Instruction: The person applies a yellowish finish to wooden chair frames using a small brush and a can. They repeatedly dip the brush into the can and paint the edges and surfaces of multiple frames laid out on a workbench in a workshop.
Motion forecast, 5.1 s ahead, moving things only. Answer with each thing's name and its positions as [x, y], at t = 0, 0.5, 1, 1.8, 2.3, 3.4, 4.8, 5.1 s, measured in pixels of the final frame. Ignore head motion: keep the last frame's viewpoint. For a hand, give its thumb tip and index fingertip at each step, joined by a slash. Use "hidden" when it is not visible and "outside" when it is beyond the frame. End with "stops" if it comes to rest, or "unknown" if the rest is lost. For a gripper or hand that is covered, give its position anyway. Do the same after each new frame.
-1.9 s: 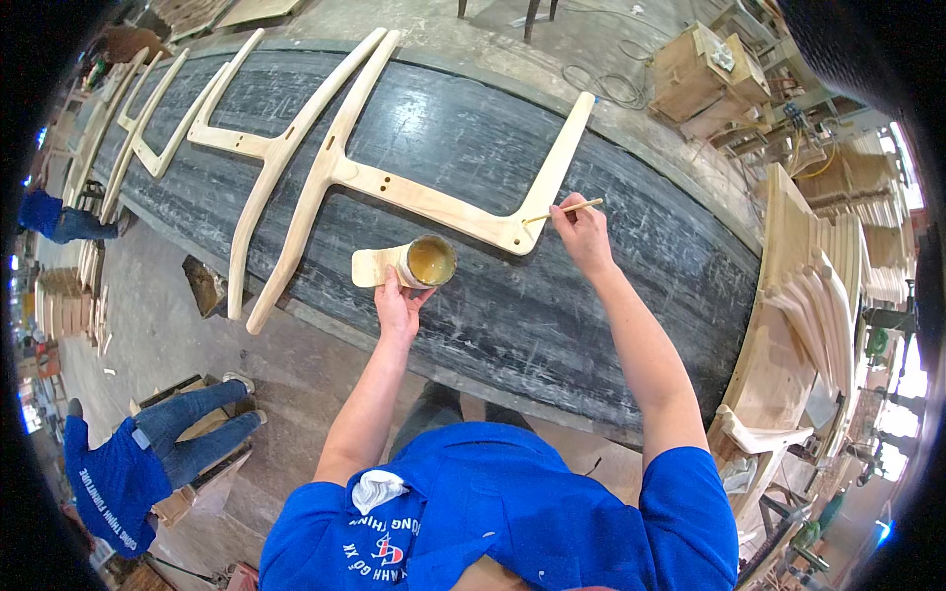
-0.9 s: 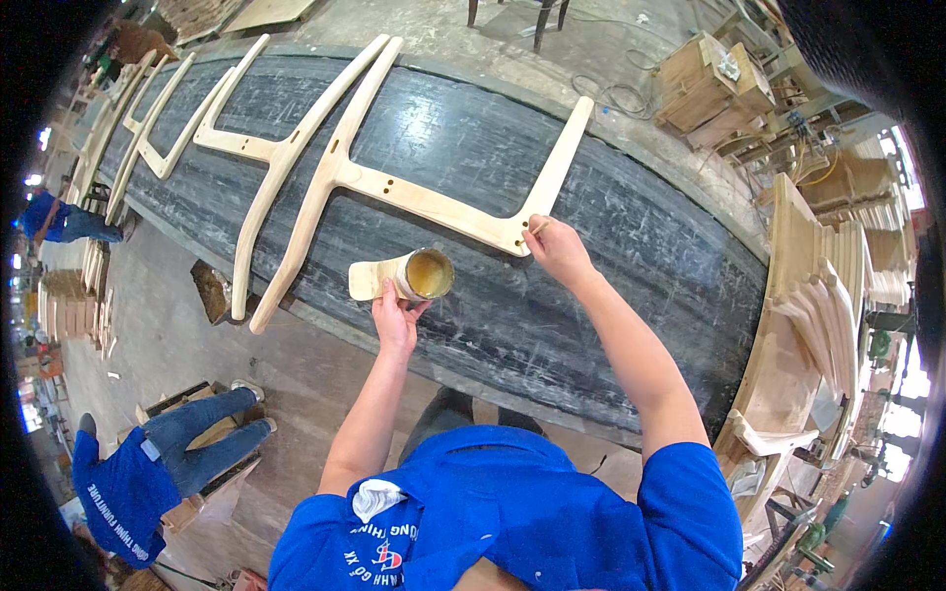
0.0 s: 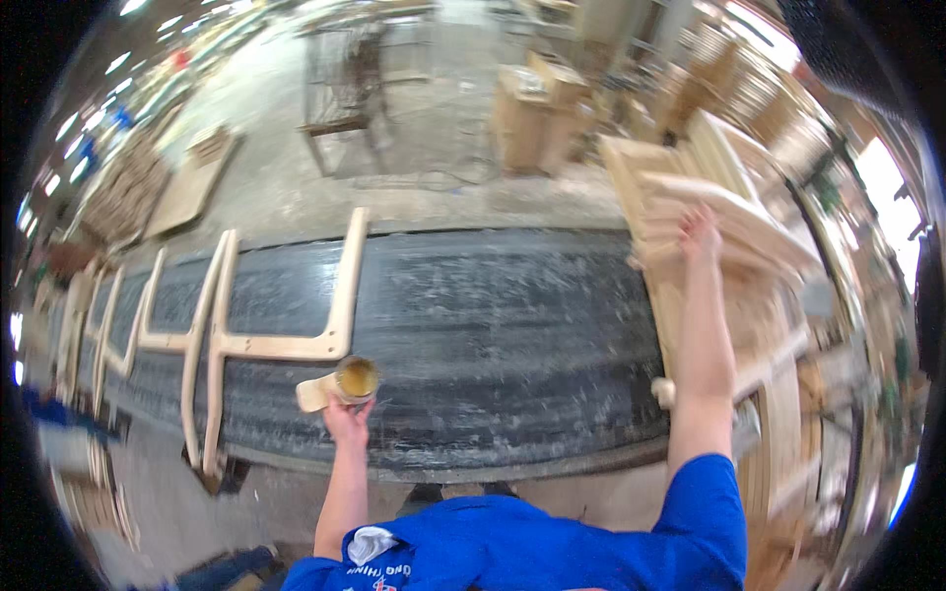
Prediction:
glue can with wooden paddle base: [347, 381] [332, 447] [354, 472] [394, 481] [414, 411] [387, 350] [354, 408] [355, 403]
thin wooden brush stick: [605, 289] [670, 350] [716, 400] [668, 406] [499, 382] [448, 326] [407, 312] [403, 317]
h-shaped wooden chair side frame: hidden [707, 205] [752, 349] [487, 338] stops
left hand: [328, 390]/[337, 382] [314, 463]/[320, 452] [331, 486]/[335, 472] [371, 490]/[376, 478] [380, 423]/[386, 406] [362, 356]/[374, 349] [332, 419]/[337, 410] [333, 413]/[338, 404]
right hand: [707, 206]/[696, 202] [712, 179]/[703, 180] [760, 356]/[747, 358] [671, 380]/[669, 381] [485, 386]/[487, 382] [454, 314]/[457, 323] [401, 317]/[409, 315] [400, 324]/[406, 320]

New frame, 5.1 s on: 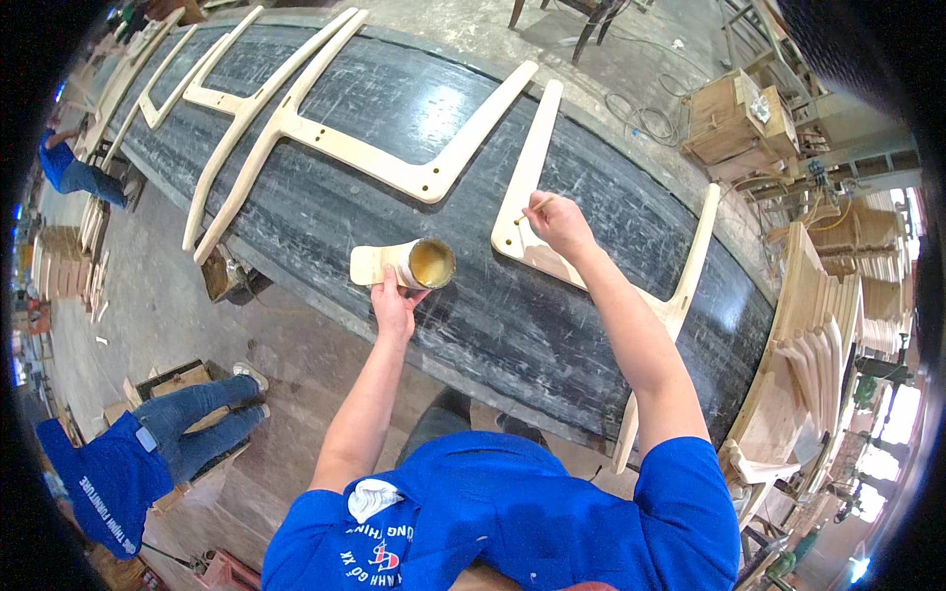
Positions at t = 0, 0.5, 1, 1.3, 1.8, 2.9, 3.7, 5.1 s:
glue can with wooden paddle base: [418, 264] [437, 256] [479, 237] [547, 254] [593, 272] [539, 293] [553, 303] [681, 307]
thin wooden brush stick: [537, 207] [534, 230] [574, 248] [625, 271] [656, 296] [665, 287] [650, 299] [724, 330]
left hand: [387, 265]/[396, 256] [408, 254]/[417, 245] [452, 234]/[458, 225] [517, 251]/[519, 236] [571, 264]/[576, 259] [515, 295]/[519, 284] [529, 306]/[534, 296] [669, 303]/[672, 297]
right hand: [529, 212]/[537, 211] [526, 231]/[531, 230] [566, 252]/[568, 252] [628, 259]/[621, 271] [666, 294]/[660, 294] [659, 286]/[665, 289] [644, 300]/[650, 299] [729, 329]/[728, 329]

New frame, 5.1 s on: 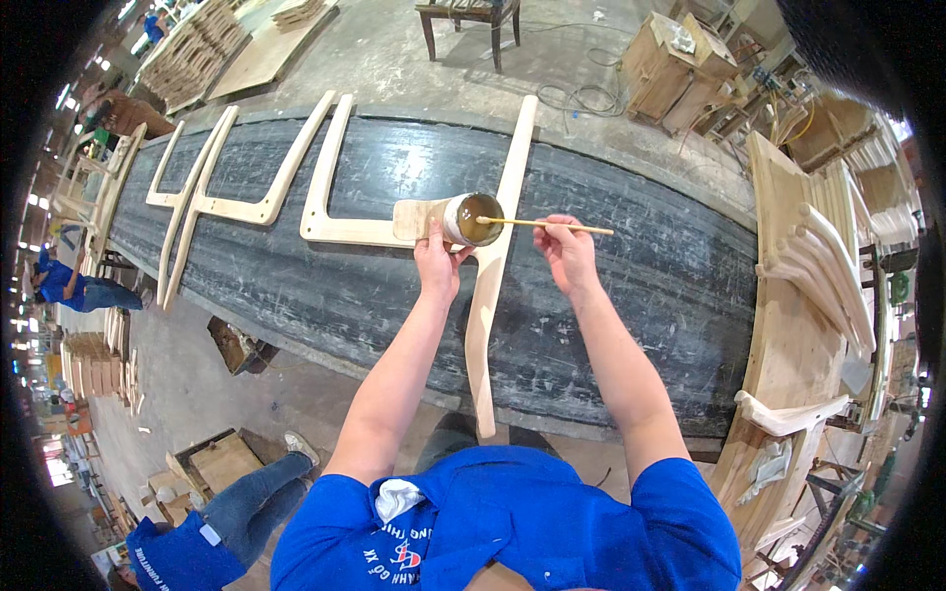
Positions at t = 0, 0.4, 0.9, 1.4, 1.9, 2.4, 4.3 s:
glue can with wooden paddle base: [464, 220] [470, 220] [464, 309] [481, 318] [481, 318] [477, 316] [462, 414]
thin wooden brush stick: [545, 225] [559, 209] [518, 197] [512, 203] [511, 200] [532, 214] [819, 377]
left hand: [432, 219]/[448, 215] [442, 219]/[455, 216] [435, 307]/[448, 303] [452, 316]/[463, 310] [453, 316]/[465, 313] [451, 315]/[461, 311] [432, 424]/[445, 405]
right hand: [552, 221]/[553, 221] [563, 199]/[563, 209] [509, 200]/[519, 201] [503, 208]/[510, 207] [501, 209]/[511, 212] [529, 219]/[524, 217] [791, 379]/[812, 370]

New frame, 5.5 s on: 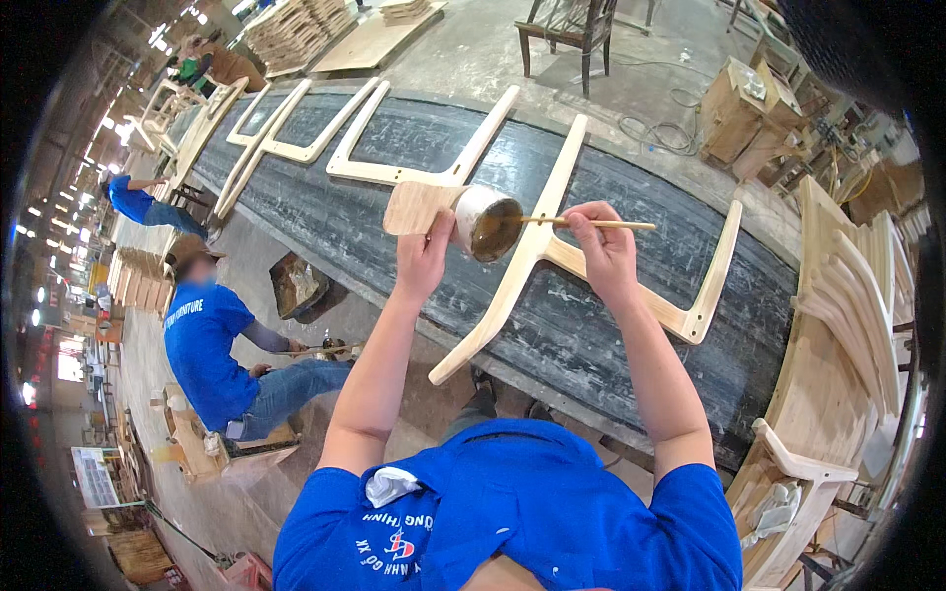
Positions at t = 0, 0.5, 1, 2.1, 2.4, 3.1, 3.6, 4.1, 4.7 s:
glue can with wooden paddle base: [476, 222] [483, 201] [505, 198] [497, 275] [496, 275] [501, 253] [536, 214] [553, 230] [562, 263]
thin wooden brush stick: [582, 222] [561, 215] [570, 214] [541, 204] [548, 197] [568, 222] [644, 239] [635, 248] [646, 257]
left hand: [448, 214]/[454, 211] [458, 195]/[464, 195] [482, 192]/[497, 200] [475, 274]/[490, 275] [475, 274]/[490, 275] [480, 255]/[491, 254] [507, 215]/[508, 211] [528, 230]/[532, 224] [544, 261]/[551, 265]
right hand: [567, 218]/[563, 224] [575, 198]/[568, 214] [581, 208]/[580, 214] [536, 204]/[547, 205] [538, 199]/[548, 202] [566, 219]/[567, 218] [638, 233]/[632, 232] [652, 243]/[647, 251] [657, 250]/[656, 260]

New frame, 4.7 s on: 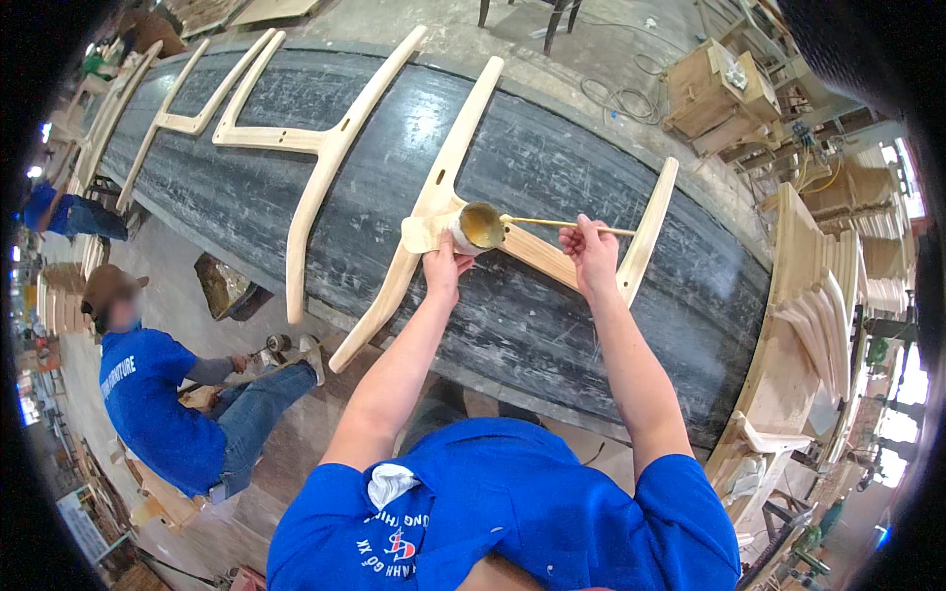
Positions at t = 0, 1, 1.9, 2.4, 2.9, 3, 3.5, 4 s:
glue can with wooden paddle base: [469, 229] [431, 272] [433, 285] [479, 238] [601, 244] [604, 247] [588, 267] [595, 286]
thin wooden brush stick: [568, 225] [539, 213] [523, 217] [595, 241] [697, 285] [686, 280] [681, 300] [681, 300]
left hand: [446, 228]/[455, 231] [406, 278]/[420, 276] [411, 291]/[419, 285] [453, 247]/[453, 238] [572, 260]/[562, 239] [582, 262]/[570, 242] [571, 269]/[569, 256] [577, 286]/[577, 282]
right hand: [580, 216]/[579, 228] [532, 213]/[544, 217] [515, 225]/[526, 224] [588, 243]/[586, 245] [704, 283]/[695, 287] [696, 275]/[684, 284] [690, 299]/[689, 300] [692, 293]/[688, 302]

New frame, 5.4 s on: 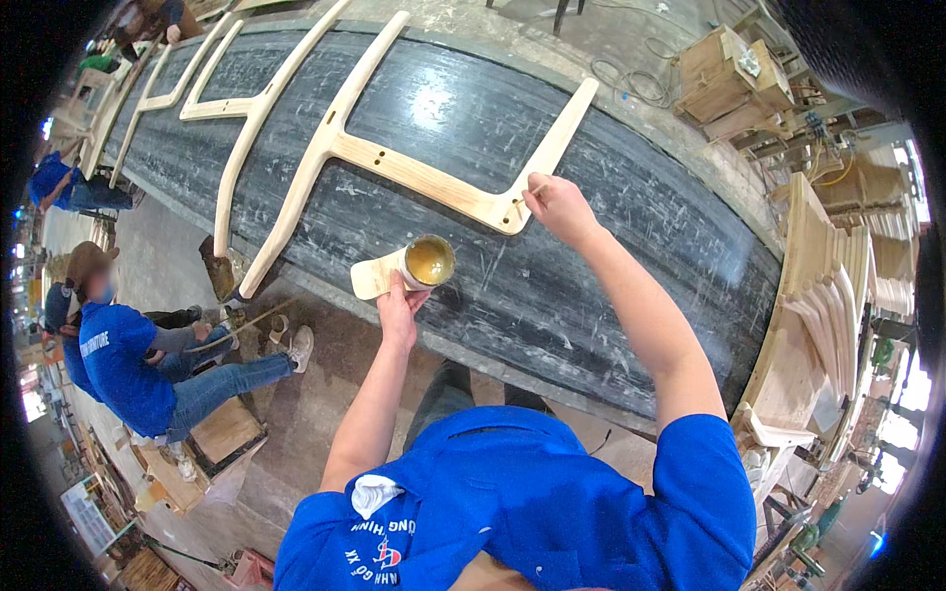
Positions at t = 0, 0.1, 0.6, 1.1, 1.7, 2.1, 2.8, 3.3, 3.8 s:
glue can with wooden paddle base: [418, 264] [421, 267] [452, 229] [465, 227] [445, 238] [422, 272] [426, 282] [426, 284] [429, 297]
thin wooden brush stick: [528, 198] [528, 186] [548, 212] [563, 232] [575, 205] [557, 206] [548, 188] [555, 189] [563, 218]
left hand: [393, 271]/[406, 266] [396, 272]/[408, 267] [427, 233]/[433, 226] [437, 233]/[440, 219] [423, 248]/[429, 243] [401, 283]/[409, 277] [405, 295]/[411, 286] [406, 298]/[409, 288] [408, 310]/[411, 298]
right hand: [525, 191]/[535, 191] [525, 189]/[534, 189] [545, 211]/[546, 210] [578, 225]/[576, 227] [576, 196]/[578, 208] [555, 197]/[561, 208] [544, 188]/[554, 192] [552, 191]/[555, 191] [572, 208]/[573, 214]

